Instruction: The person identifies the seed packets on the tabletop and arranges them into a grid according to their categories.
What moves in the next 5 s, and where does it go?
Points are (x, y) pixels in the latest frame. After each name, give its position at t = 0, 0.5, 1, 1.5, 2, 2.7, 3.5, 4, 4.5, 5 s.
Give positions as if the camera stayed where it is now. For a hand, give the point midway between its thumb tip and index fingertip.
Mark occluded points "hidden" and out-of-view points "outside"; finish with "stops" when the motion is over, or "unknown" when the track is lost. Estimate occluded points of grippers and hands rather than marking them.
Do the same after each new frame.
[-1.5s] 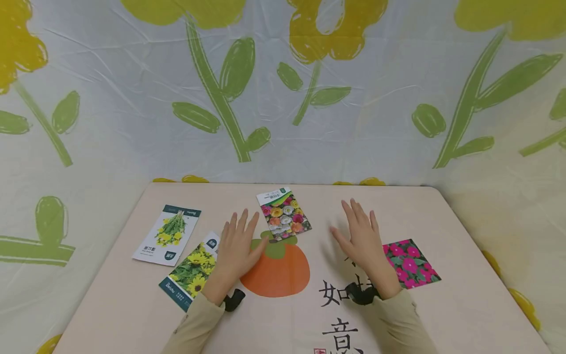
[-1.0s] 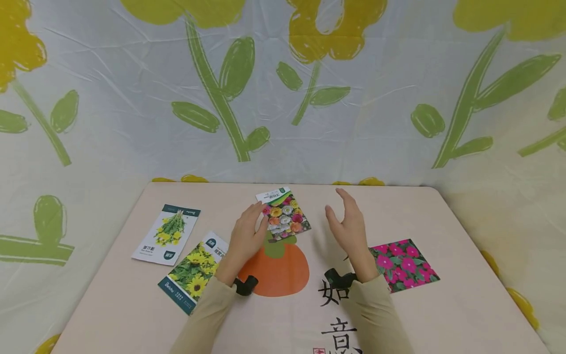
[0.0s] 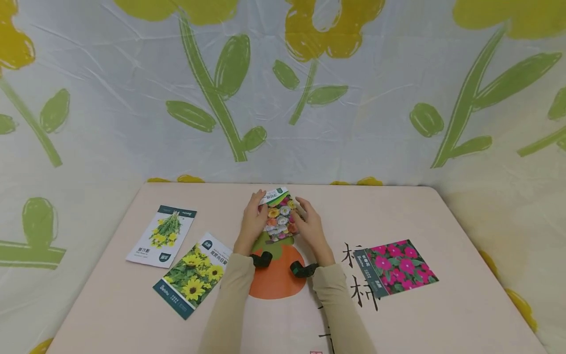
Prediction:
left hand: (275, 198) (280, 202) (281, 206) (282, 207) (283, 207) (282, 208) (281, 207) (282, 209) stops
right hand: (303, 204) (301, 211) (298, 221) (297, 221) (298, 221) (298, 221) (301, 219) (302, 218) (292, 227) (294, 231)

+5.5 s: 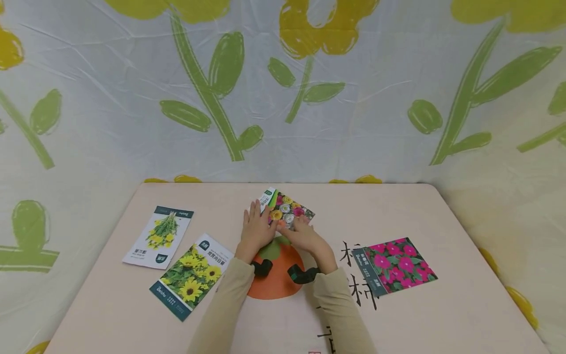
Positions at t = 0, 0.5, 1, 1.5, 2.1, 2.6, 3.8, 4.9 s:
multicolored flower seed packet: (284, 210) (284, 211) (283, 211) (285, 214) (283, 216) (281, 219) (289, 217) (298, 218)
left hand: (282, 213) (284, 216) (285, 217) (286, 223) (288, 230) (284, 217) (294, 228) (304, 235)
right hand: (296, 223) (299, 220) (303, 215) (301, 220) (303, 219) (303, 215) (305, 217) (313, 213)

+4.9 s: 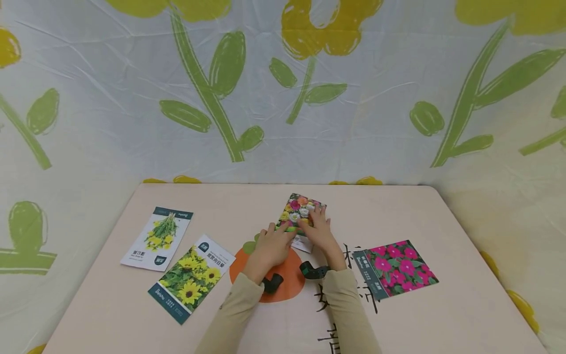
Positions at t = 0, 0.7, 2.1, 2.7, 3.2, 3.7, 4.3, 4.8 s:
right hand: (314, 215) (313, 217) (322, 208) stops

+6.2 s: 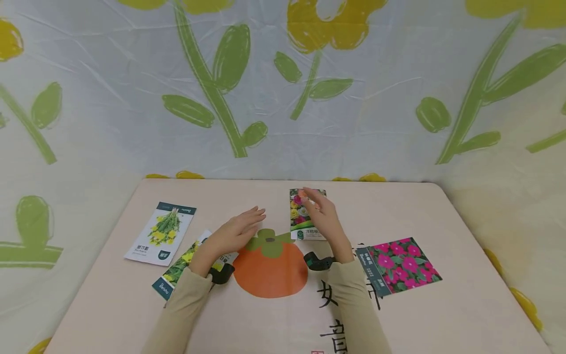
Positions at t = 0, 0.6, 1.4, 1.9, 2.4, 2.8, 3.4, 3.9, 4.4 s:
sunflower seed packet: (191, 269) (191, 269) (191, 269) (197, 273) (201, 273) (203, 273) stops
left hand: (271, 222) (224, 247) (189, 283) (191, 289) (196, 292) (199, 296) (200, 296) (205, 286) (210, 281)
right hand: (311, 194) (280, 201) (232, 257) unknown

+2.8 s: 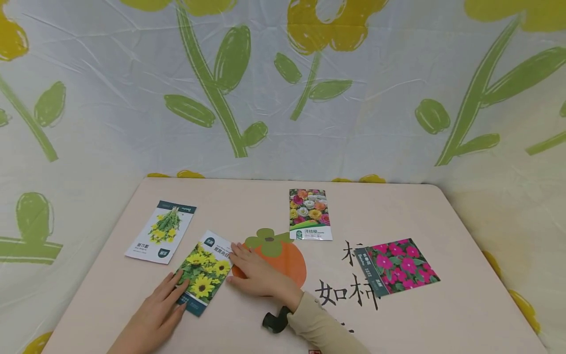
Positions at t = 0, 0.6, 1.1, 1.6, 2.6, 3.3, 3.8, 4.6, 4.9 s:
sunflower seed packet: (203, 271) (205, 272) (205, 272) (205, 272) (209, 271) (214, 271) (217, 270) (223, 268) (225, 267)
left hand: (198, 294) (199, 294) (204, 285) (209, 280) (218, 276) (223, 275) (226, 274) (233, 272) unknown

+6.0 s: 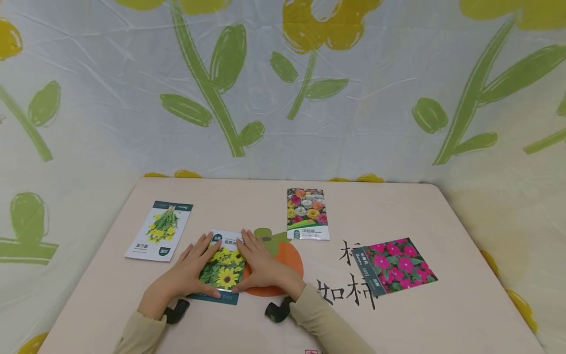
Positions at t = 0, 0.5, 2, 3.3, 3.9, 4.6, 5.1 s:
sunflower seed packet: (224, 265) (225, 264) (230, 259) (236, 252) (241, 249) (246, 245) (250, 241)

